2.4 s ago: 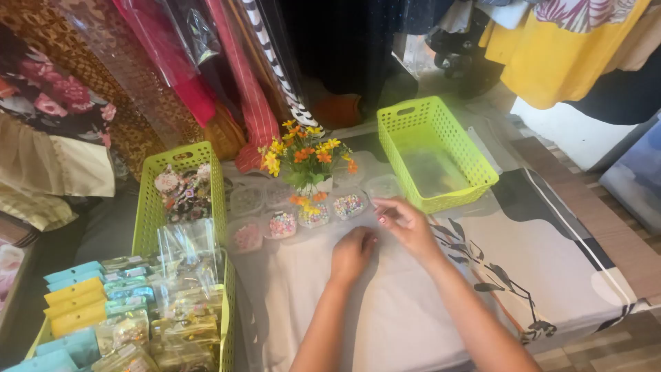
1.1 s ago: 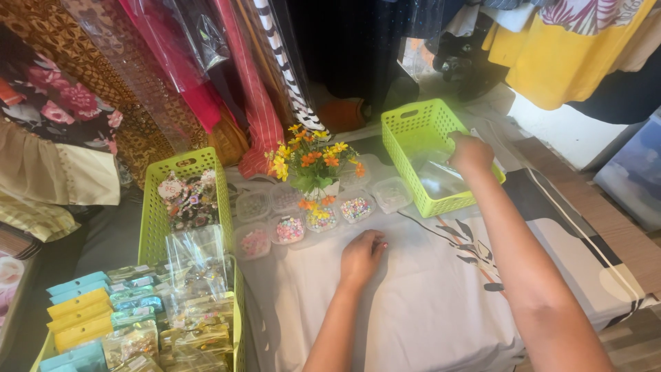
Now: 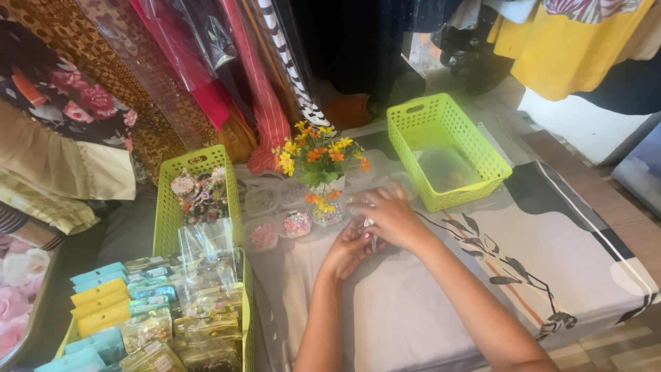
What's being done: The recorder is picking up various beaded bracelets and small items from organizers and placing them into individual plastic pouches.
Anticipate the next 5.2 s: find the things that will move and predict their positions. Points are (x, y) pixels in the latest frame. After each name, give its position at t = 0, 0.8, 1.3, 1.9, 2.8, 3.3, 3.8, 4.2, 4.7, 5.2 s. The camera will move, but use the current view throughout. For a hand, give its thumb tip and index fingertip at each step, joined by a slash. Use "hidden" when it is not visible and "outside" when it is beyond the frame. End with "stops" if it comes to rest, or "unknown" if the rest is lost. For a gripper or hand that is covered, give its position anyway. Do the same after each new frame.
clear plastic pouch: (370, 232) (376, 242) (376, 244) (374, 250) (366, 239) (382, 255) (373, 250) (372, 255) stops
left hand: (370, 234)/(372, 212) (372, 244)/(378, 217) (372, 245)/(374, 216) (346, 224)/(385, 219) (370, 246)/(364, 212) (305, 210)/(314, 196) (196, 173)/(190, 178) (204, 224)/(198, 215) (193, 199)/(189, 204) (213, 169)/(215, 170)
right hand: (371, 231)/(352, 213) (377, 217)/(377, 215) (376, 217)/(379, 211) (374, 223)/(376, 226) (371, 229)/(373, 228) (373, 228)/(375, 228) (372, 236)/(374, 233) (368, 241)/(371, 238) (371, 242)/(372, 237) (365, 244)/(364, 238)

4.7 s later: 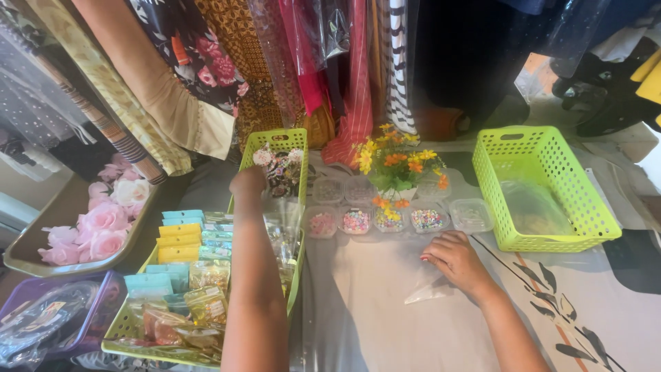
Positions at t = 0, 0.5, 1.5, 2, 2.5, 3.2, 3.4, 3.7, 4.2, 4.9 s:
clear plastic pouch: (423, 276) (422, 278) (424, 282) (423, 284) (417, 275) (419, 253) (414, 254) (416, 249) (403, 239) (405, 242)
white pearl bead bracelet: hidden (294, 162) (390, 232) (393, 236) (398, 242) (420, 257) (419, 254) (415, 252) (398, 249) (405, 251)
left hand: (263, 170)/(259, 175) (290, 148)/(291, 150) (378, 218)/(379, 217) (385, 221)/(386, 220) (391, 225)/(387, 223) (404, 233)/(403, 222) (400, 248)/(410, 242) (404, 261)/(409, 246) (383, 243)/(388, 237) (394, 258)/(394, 236)
right hand: (424, 260)/(427, 256) (418, 260)/(418, 253) (408, 261)/(410, 256) (408, 261)/(410, 258) (408, 258)/(412, 253) (414, 243)/(421, 240) (422, 237)/(427, 236) (445, 222)/(442, 224) (427, 242)/(421, 231) (426, 249)/(416, 234)

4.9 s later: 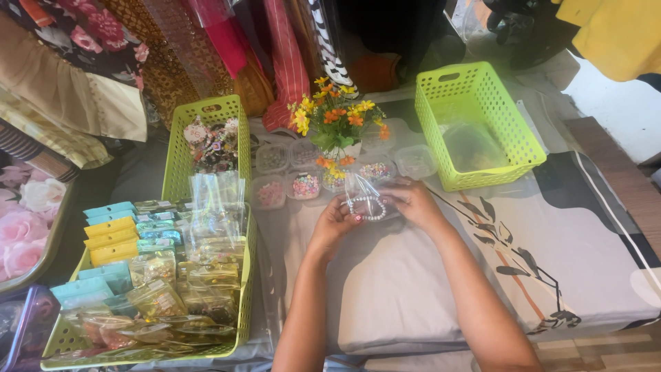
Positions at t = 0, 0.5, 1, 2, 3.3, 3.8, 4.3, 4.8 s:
clear plastic pouch: (368, 198) (368, 197) (364, 192) (380, 203) (361, 185) (365, 185) (367, 196) (360, 193)
left hand: (359, 216)/(356, 194) (354, 210)/(356, 205) (363, 211)/(359, 202) (366, 214)/(363, 211) (359, 204)/(360, 193) (361, 207)/(352, 189) (361, 210)/(358, 199) (355, 200)/(353, 192)
right hand: (389, 202)/(377, 189) (383, 204)/(386, 196) (390, 193)/(390, 187) (383, 205)/(378, 193) (375, 186)/(379, 179) (380, 185)/(378, 164) (379, 195)/(377, 169) (382, 197)/(380, 170)

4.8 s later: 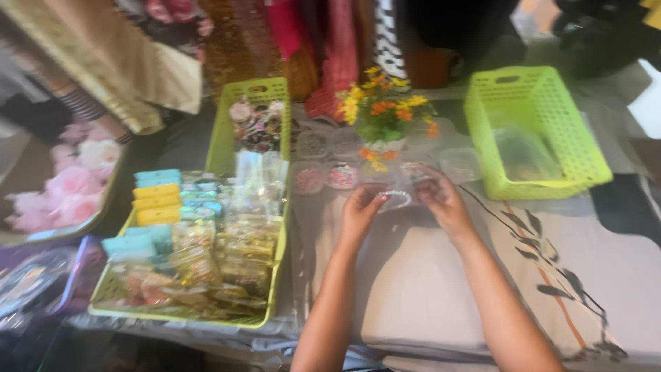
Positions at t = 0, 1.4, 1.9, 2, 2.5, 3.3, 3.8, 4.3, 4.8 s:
clear plastic pouch: (393, 192) (260, 189) (260, 191) (259, 192) (248, 192) stops
white pearl bead bracelet: (393, 199) (254, 209) (255, 212) (254, 213) (251, 212) stops
clear plastic pouch: hidden hidden hidden hidden hidden hidden hidden (511, 146) (514, 126)
left hand: (386, 198)/(385, 190) (245, 193)/(247, 182) (236, 198)/(243, 196) (236, 197)/(241, 195) (371, 164)/(374, 154) (405, 206)/(407, 202) (408, 208)/(409, 205) (408, 207)/(409, 204) (404, 195)/(413, 194)
right hand: (416, 199)/(417, 172) (398, 208)/(388, 203) (395, 212)/(387, 207) (395, 212)/(386, 207) (391, 214)/(384, 207) (471, 160)/(480, 140) (507, 178)/(528, 157) (517, 157)/(519, 154) (533, 120)/(534, 120)

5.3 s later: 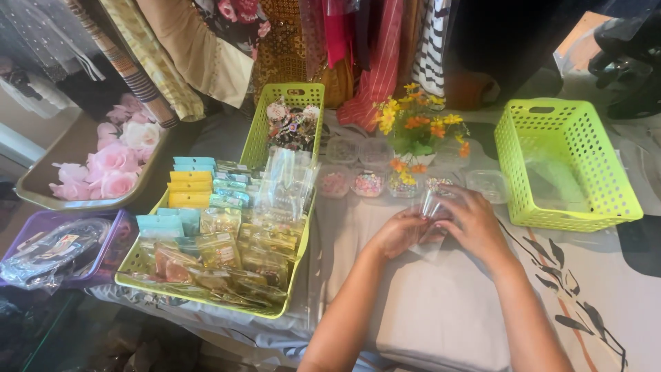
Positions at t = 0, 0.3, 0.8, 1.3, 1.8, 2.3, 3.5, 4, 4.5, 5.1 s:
clear plastic pouch: (431, 219) (437, 224) (428, 242) (427, 248) (430, 245) (424, 253) (441, 264) hidden hidden (445, 272)
pastel bead bracelet with pink charm: hidden hidden hidden hidden hidden hidden hidden hidden (284, 124) (308, 127)
left hand: (425, 220)/(438, 211) (427, 224)/(443, 212) (423, 222)/(431, 216) (427, 226)/(433, 215) (435, 245)/(441, 219) (435, 243)/(438, 202) (433, 232)/(435, 219) (439, 250)/(440, 236) (442, 250)/(440, 235) (440, 242)/(443, 228)
right hand: (439, 227)/(432, 208) (456, 217)/(454, 198) (441, 224)/(435, 206) (439, 228)/(439, 222) (439, 226)/(437, 228) (440, 230)/(438, 239) (374, 188)/(370, 181) (299, 149)/(293, 143) (297, 127)/(280, 118) (328, 115)/(326, 107)

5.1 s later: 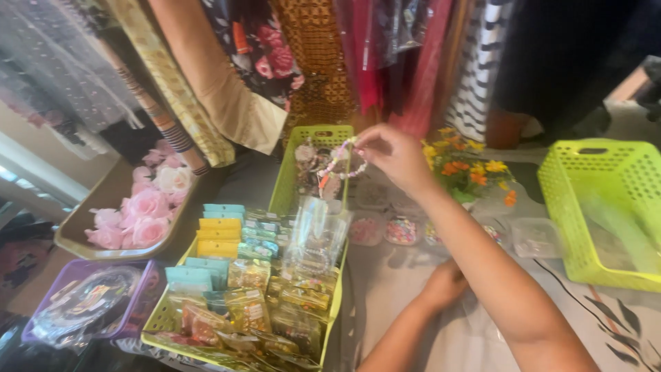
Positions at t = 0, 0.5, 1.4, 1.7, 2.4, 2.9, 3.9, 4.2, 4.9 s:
clear plastic pouch: (485, 310) (456, 287) (468, 289) (477, 293) (488, 309) (498, 304) (467, 289) (464, 292) (468, 300)
pastel bead bracelet with pink charm: (342, 165) (466, 245) (466, 267) (474, 264) (487, 267) (502, 257) (499, 270) (500, 267) (512, 309)
left hand: (478, 276)/(479, 261) (455, 266)/(461, 262) (432, 247)/(451, 253) (451, 262)/(453, 260) (462, 271)/(464, 272) (466, 284)/(476, 284) (442, 265)/(452, 265) (449, 269)/(453, 270) (457, 279)/(465, 275)
right hand: (361, 154)/(359, 147) (491, 235)/(495, 230) (482, 267)/(478, 261) (478, 267)/(473, 261) (485, 252)/(484, 245) (510, 241)/(514, 236) (494, 255)/(497, 248) (500, 252)/(503, 247) (499, 291)/(485, 279)

